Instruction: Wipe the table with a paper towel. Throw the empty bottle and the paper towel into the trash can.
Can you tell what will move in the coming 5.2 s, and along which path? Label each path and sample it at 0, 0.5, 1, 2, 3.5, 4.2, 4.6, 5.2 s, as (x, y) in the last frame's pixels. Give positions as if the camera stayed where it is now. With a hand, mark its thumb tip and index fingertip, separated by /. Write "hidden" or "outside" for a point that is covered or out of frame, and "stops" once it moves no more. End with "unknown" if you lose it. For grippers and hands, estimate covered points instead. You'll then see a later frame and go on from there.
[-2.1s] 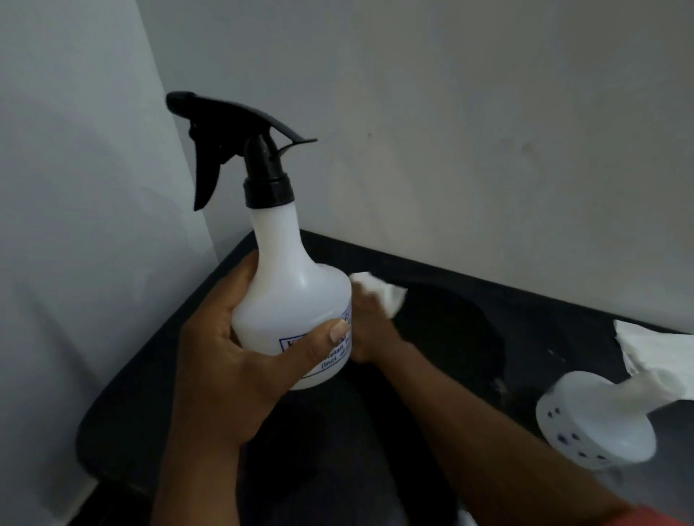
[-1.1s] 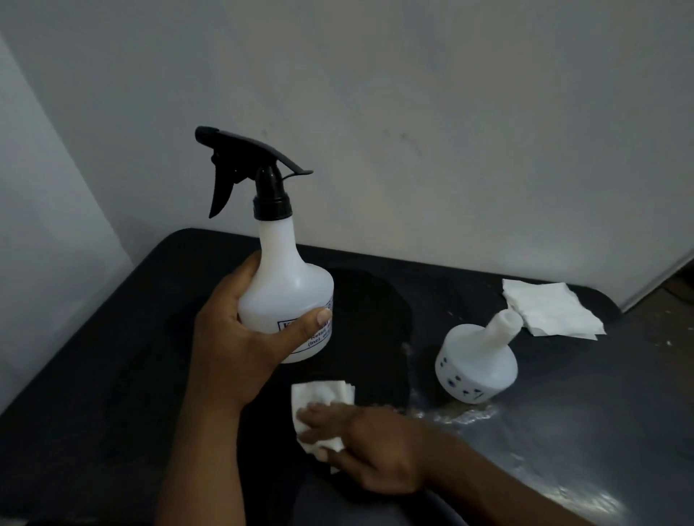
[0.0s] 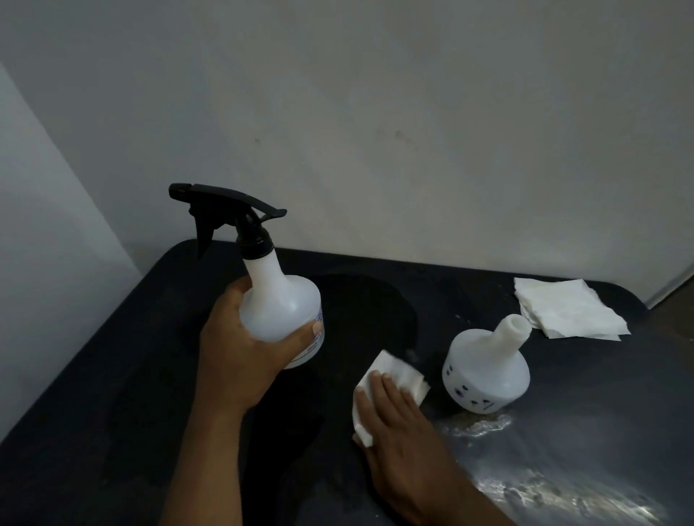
white spray bottle with black trigger: (270, 289) (257, 290) (180, 272) (161, 268) (1, 304) (112, 273) (234, 220) (264, 228)
white paper towel: (387, 388) (401, 367) (304, 317) (264, 348) (365, 316) (354, 419) (379, 426) (396, 399)
left hand: (319, 336)/(270, 275) (313, 336)/(263, 273) (254, 307)/(193, 256) (229, 291)/(175, 252) (103, 283)/outside (184, 269)/(131, 260) (275, 241)/(231, 210) (291, 248)/(248, 223)
right hand: (360, 441)/(358, 392) (381, 400)/(378, 351) (270, 353)/(283, 317) (224, 390)/(228, 345) (336, 336)/(339, 306) (391, 383)/(363, 379) (410, 384)/(395, 399) (438, 364)/(408, 364)

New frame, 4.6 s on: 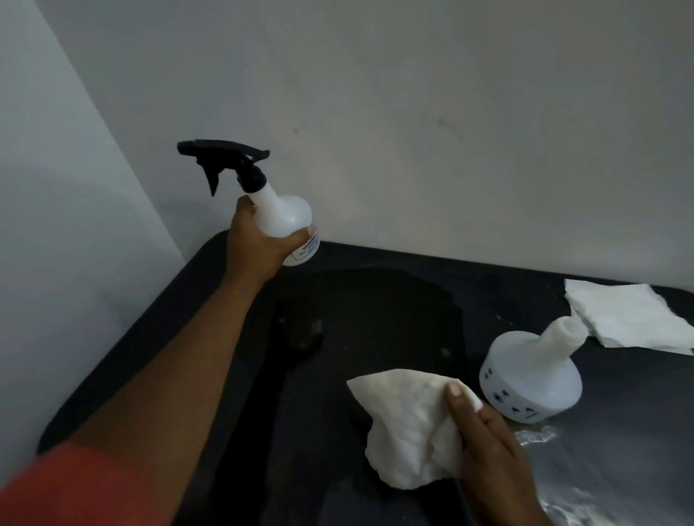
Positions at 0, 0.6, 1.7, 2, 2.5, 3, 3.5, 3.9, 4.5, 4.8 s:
white spray bottle with black trigger: (271, 208) (300, 218) (566, 289) (566, 289) (566, 289) (566, 289) (566, 289) (566, 289) hidden hidden
white paper towel: (412, 425) (432, 398) outside outside outside outside outside outside outside outside
empty white bottle without cap: (534, 372) (534, 372) (551, 370) (625, 402) (662, 405) outside outside outside outside outside
left hand: (310, 231)/(269, 199) (325, 240)/(285, 214) (606, 428)/(585, 367) outside/(651, 381) outside/(686, 389) outside outside outside outside outside
right hand: (446, 384)/(431, 397) (479, 364)/(445, 362) outside outside outside outside outside outside outside outside

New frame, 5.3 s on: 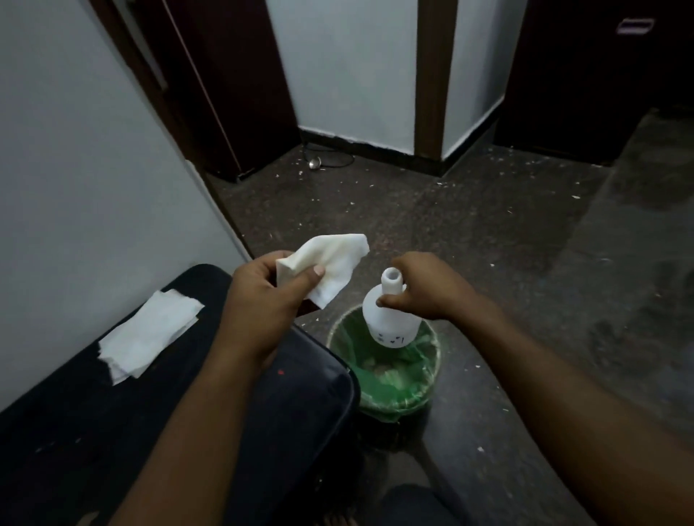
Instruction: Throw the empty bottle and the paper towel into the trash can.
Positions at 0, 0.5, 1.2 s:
white paper towel: (325, 264) (298, 306) (346, 325)
empty white bottle without cap: (391, 313) (380, 369) (380, 369)
left hand: (319, 269)/(323, 269) (302, 311)/(295, 306) (320, 323)/(316, 312)
right hand: (377, 301)/(399, 288) (375, 335)/(383, 321) (350, 314)/(347, 314)

